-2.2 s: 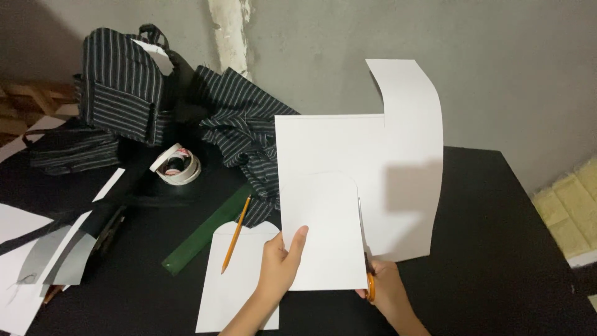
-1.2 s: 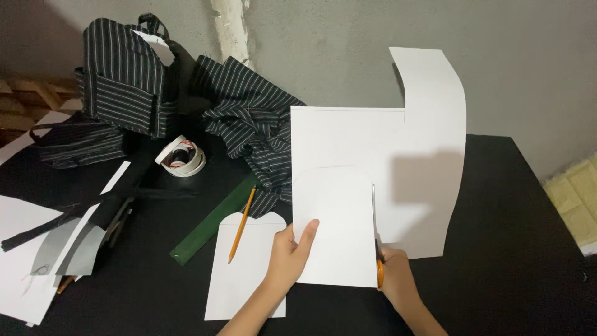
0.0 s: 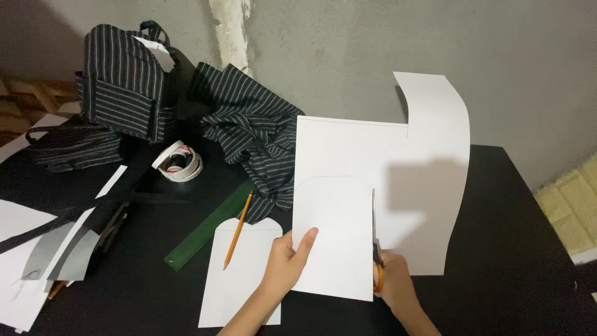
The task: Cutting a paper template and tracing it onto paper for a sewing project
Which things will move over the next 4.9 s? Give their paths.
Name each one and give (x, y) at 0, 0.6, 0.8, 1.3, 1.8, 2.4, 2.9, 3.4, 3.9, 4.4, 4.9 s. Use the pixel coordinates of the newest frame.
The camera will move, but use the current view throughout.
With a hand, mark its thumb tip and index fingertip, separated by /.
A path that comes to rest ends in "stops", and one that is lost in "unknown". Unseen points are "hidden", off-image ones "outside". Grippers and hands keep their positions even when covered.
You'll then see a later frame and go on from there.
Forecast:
large white paper sheet: (389, 184) (397, 190) (401, 197) (404, 205) (404, 211) (396, 221) (393, 217) (385, 221) (385, 223) (385, 226) (382, 229)
left hand: (315, 233)/(290, 253) (318, 235)/(294, 254) (318, 236)/(302, 254) (316, 237)/(303, 257) (317, 237)/(294, 256) (309, 236)/(294, 257) (305, 233)/(297, 250) (300, 233)/(275, 249) (296, 232)/(270, 247) (293, 233)/(265, 248) (290, 234)/(258, 247)
right hand: (367, 261)/(371, 265) (377, 261)/(387, 262) (375, 256)/(375, 263) (377, 260)/(378, 267) (381, 257)/(383, 270) (374, 270)/(379, 285) (364, 251)/(382, 282) (360, 255)/(387, 288) (384, 265)/(396, 285) (363, 264)/(396, 292) (365, 267)/(397, 289)

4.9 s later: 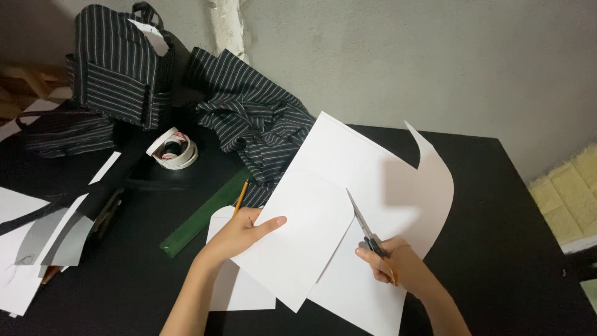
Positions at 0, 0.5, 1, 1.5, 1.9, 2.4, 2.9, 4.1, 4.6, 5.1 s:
orange-handled scissors: (371, 243) (372, 245) (373, 251) (361, 240) stops
large white paper sheet: (375, 215) (373, 217) (364, 226) (351, 226) (348, 231) (354, 234) (355, 234) (348, 232) stops
left hand: (284, 220)/(252, 232) (282, 221)/(243, 225) (274, 221)/(248, 232) (279, 201)/(279, 198) (273, 195)/(258, 223) (277, 202)/(280, 203) (279, 199)/(277, 209) (274, 196)/(270, 205) (274, 196)/(264, 220) (278, 197)/(267, 214)
right hand: (358, 253)/(389, 274) (358, 258)/(390, 278) (359, 264)/(395, 276) (341, 242)/(363, 268) (343, 243)/(363, 276) (345, 243)/(364, 270) (348, 239)/(369, 264) (343, 241)/(358, 261) stops

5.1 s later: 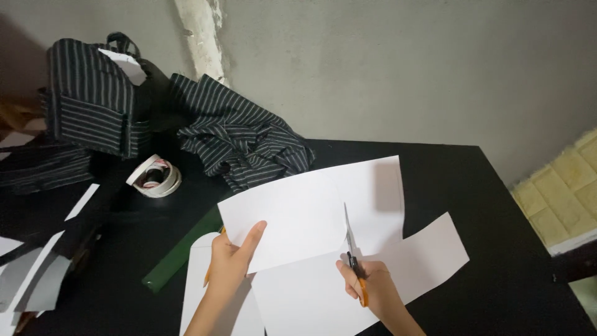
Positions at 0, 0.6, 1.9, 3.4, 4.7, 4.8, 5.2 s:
large white paper sheet: (336, 261) (332, 267) (334, 292) (341, 310) (339, 324) (340, 324) (334, 329)
white round-topped paper piece: hidden hidden hidden (290, 234) (282, 244) (282, 245) (279, 250)
left hand: (262, 225)/(251, 244) (259, 225)/(260, 240) (263, 230)/(252, 256) (263, 235)/(258, 254) (256, 238)/(243, 256) (255, 238)/(231, 259) (253, 242)/(226, 252)
right hand: (336, 265)/(349, 286) (335, 261)/(348, 286) (338, 262)/(359, 289) (353, 271)/(369, 285) (346, 270)/(370, 293) (344, 270)/(372, 293) (342, 278)/(379, 293)

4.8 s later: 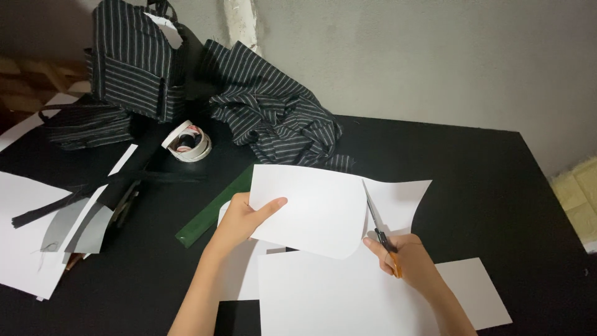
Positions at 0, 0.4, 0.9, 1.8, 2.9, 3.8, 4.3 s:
orange-handled scissors: (382, 235) (380, 238) (382, 241) (385, 248) (419, 217) (399, 212) (390, 209)
large white paper sheet: (359, 289) (354, 294) (353, 299) stops
white round-topped paper piece: (310, 209) (306, 214) (305, 219) (300, 227) (301, 181) (342, 196) (331, 211)
left hand: (284, 201)/(261, 218) (282, 205)/(255, 211) (281, 208)/(278, 219) (280, 214)/(273, 225) (275, 199)/(273, 207) (342, 253)/(340, 246) (229, 222)/(214, 212)
right hand: (365, 243)/(391, 267) (365, 248)/(401, 264) (369, 251)/(402, 273) (372, 262)/(406, 271) (393, 228)/(398, 242) (372, 237)/(375, 209) (360, 220)/(349, 228)

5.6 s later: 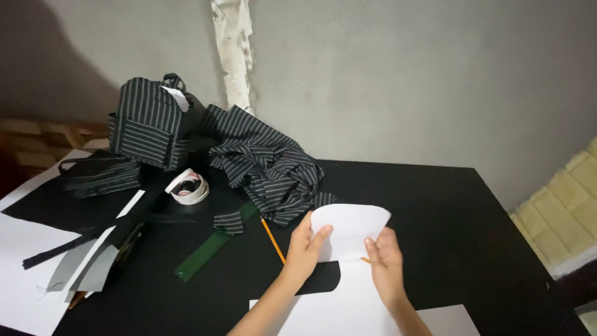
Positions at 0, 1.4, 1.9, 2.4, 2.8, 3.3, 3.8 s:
white round-topped paper piece: (349, 231) (322, 230) (321, 227) (328, 237) (347, 222) (331, 240) (328, 233)
left hand: (329, 226)/(330, 216) (309, 238)/(306, 247) (311, 239)/(302, 253) (293, 236)/(300, 229) (331, 266)/(329, 236) (318, 247)/(319, 234) (315, 236)/(320, 237)
right hand: (368, 239)/(369, 228) (338, 246)/(341, 227) (338, 244)/(337, 228) (364, 257)/(346, 244) (341, 254)/(337, 244) (356, 244)/(343, 245) (337, 235)/(336, 235)

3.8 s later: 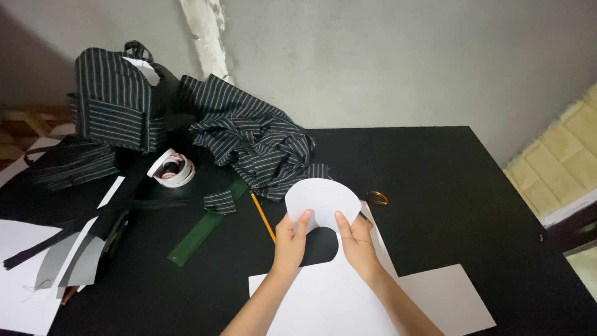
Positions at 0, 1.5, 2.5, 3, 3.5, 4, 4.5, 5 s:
white round-topped paper piece: (323, 203) (324, 197) (327, 196) (311, 194) (319, 195) (317, 195) (327, 187) (322, 196)
left hand: (309, 208)/(314, 209) (309, 213)/(300, 230) (317, 221)/(316, 245) (299, 203)/(299, 195) (307, 207)/(309, 219) (307, 208)/(303, 228) (314, 212)/(315, 225) (309, 227)/(297, 258)
right hand: (332, 205)/(331, 205) (340, 210)/(331, 209) (410, 199)/(410, 180) (331, 198)/(328, 193) (335, 207)/(332, 207) (333, 210)/(328, 204) (343, 207)/(336, 198) (356, 213)/(349, 198)

